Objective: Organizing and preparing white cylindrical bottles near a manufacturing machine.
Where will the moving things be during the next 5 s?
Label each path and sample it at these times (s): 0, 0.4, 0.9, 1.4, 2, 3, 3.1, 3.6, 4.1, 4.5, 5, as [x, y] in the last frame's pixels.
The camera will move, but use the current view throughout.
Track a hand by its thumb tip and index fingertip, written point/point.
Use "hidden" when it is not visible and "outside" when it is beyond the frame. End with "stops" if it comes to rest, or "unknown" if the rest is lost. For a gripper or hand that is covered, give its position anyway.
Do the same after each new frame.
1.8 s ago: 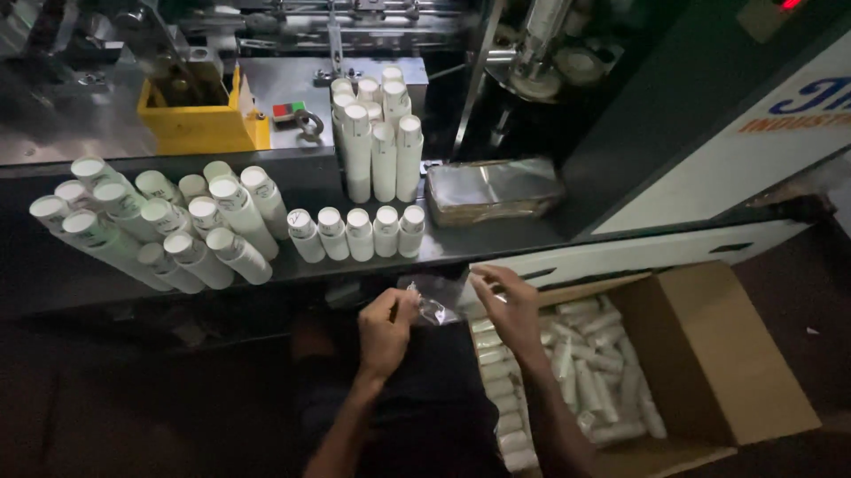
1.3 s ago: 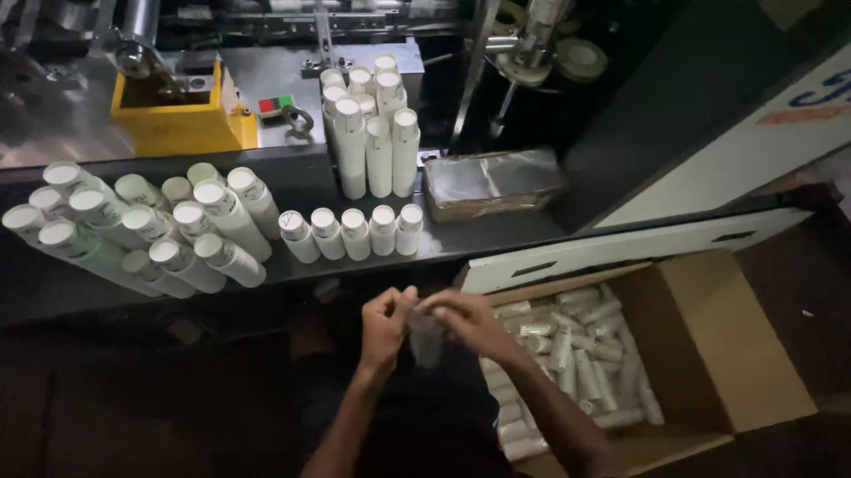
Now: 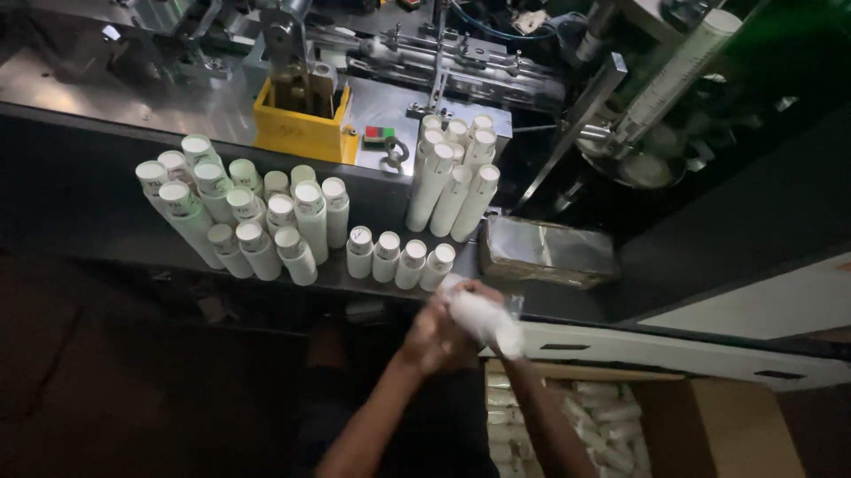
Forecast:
short white paper cup stack: [481, 320] [484, 355] hidden hidden hidden hidden hidden hidden hidden hidden hidden
short white paper cup stack: [436, 267] [436, 267] [436, 267] [436, 267] [436, 267] [436, 267] [436, 267] [448, 281] [482, 384] [490, 365] hidden
clear plastic bag: [484, 320] [484, 358] hidden hidden hidden hidden hidden hidden hidden hidden hidden
clear plastic bag: hidden hidden [534, 244] [534, 250] [487, 312] [462, 384] [467, 356] [446, 283] [488, 389] [490, 366] hidden
left hand: [441, 295]/[463, 295] [476, 340]/[470, 335] [469, 340]/[469, 334] [481, 326]/[483, 316] [466, 310]/[455, 299] [440, 342]/[441, 355] [437, 309]/[445, 315] [427, 290]/[422, 291] [448, 308]/[465, 314] [480, 357]/[475, 348] [474, 354]/[474, 344]
right hand: [463, 305]/[460, 292] [465, 361]/[469, 336] [544, 248]/[548, 245] [535, 252]/[549, 245] [488, 323]/[490, 311] [480, 341]/[472, 347] [486, 302]/[472, 308] [458, 293]/[462, 284] [456, 312]/[449, 302] [481, 367]/[486, 342] [536, 250]/[541, 237]

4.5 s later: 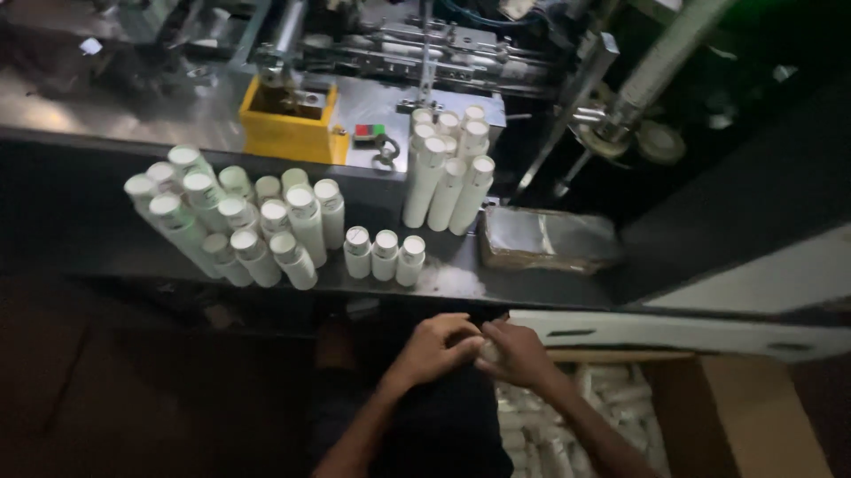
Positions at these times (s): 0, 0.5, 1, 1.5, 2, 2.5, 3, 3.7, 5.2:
short white paper cup stack: [410, 260] [410, 260] [410, 260] [410, 260] [410, 260] [427, 264] [437, 279] [443, 266] [530, 387]
clear plastic bag: hidden [532, 224] [469, 298] [446, 340] [431, 339] [423, 265] [437, 276] [439, 263] [534, 391]
left hand: [478, 345]/[473, 336] [471, 343]/[471, 332] [454, 301]/[453, 300] [425, 319]/[424, 335] [412, 310]/[416, 320] [406, 295]/[399, 291] [417, 286]/[407, 265] [429, 272]/[426, 270] [482, 342]/[495, 351]
right hand: [481, 354]/[485, 329] [529, 231]/[534, 218] [486, 313]/[490, 296] [472, 326]/[464, 318] [460, 299]/[452, 310] [442, 277]/[441, 273] [448, 282]/[451, 272] [458, 272]/[458, 277] [465, 349]/[459, 326]

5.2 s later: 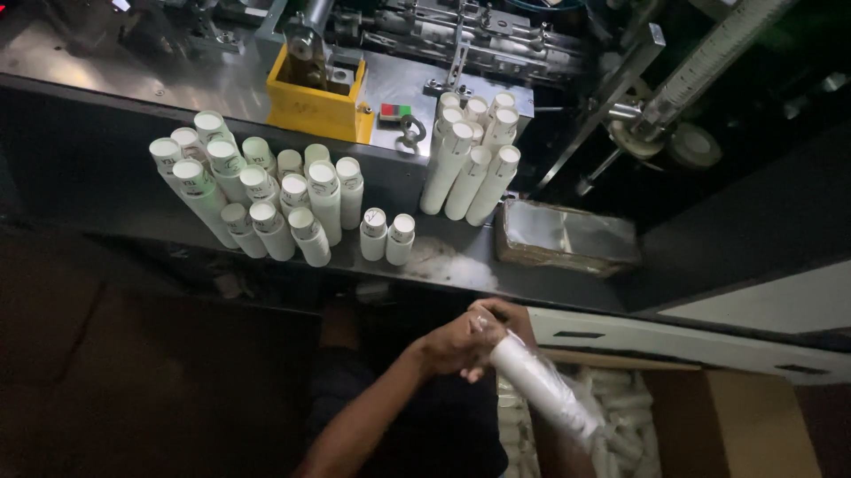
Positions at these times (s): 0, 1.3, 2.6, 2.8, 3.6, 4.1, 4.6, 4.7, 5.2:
short white paper cup stack: [400, 239] [400, 239] [400, 239] [400, 239] [400, 239] [400, 239] [434, 262] [434, 258] [480, 338]
clear plastic bag: hidden [560, 226] [455, 345] [453, 344] [439, 369] [427, 275] [432, 255] [433, 257] [485, 343]
left hand: [496, 332]/[507, 343] [457, 328]/[457, 319] [447, 327]/[445, 317] [448, 330]/[446, 319] [443, 319]/[435, 313] [400, 255]/[406, 257] [415, 281]/[410, 280] [417, 277]/[414, 276] [417, 283]/[448, 288]
right hand: [476, 339]/[472, 315] [566, 229]/[569, 226] [455, 343]/[457, 329] [459, 338]/[461, 325] [448, 363]/[442, 356] [435, 245]/[429, 244] [440, 270]/[438, 266] [441, 272]/[438, 270] [446, 291]/[451, 268]

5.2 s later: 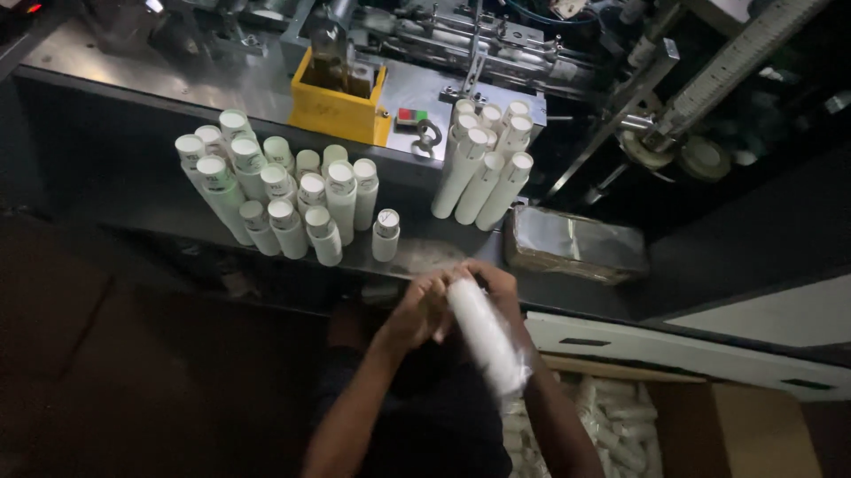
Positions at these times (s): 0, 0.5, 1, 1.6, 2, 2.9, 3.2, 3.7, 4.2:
clear plastic bag: [491, 340] [493, 362] hidden hidden hidden hidden hidden hidden hidden
long white paper cup stack: [734, 69] [734, 69] [734, 69] [518, 214] [409, 286] [392, 284] [414, 282] [422, 278] [439, 264]
left hand: [427, 279]/[457, 285] [473, 311]/[469, 306] [470, 319]/[469, 310] [402, 313]/[406, 308] [327, 229]/[308, 189] [412, 297]/[400, 283] [435, 300]/[417, 272] [442, 296]/[424, 266] [433, 296]/[418, 253]
right hand: [453, 289]/[459, 267] [479, 343]/[481, 327] [646, 209]/[650, 204] outside [504, 286]/[494, 249] [424, 250]/[426, 224] [426, 255]/[429, 232] [427, 235]/[427, 213] [435, 293]/[436, 268]

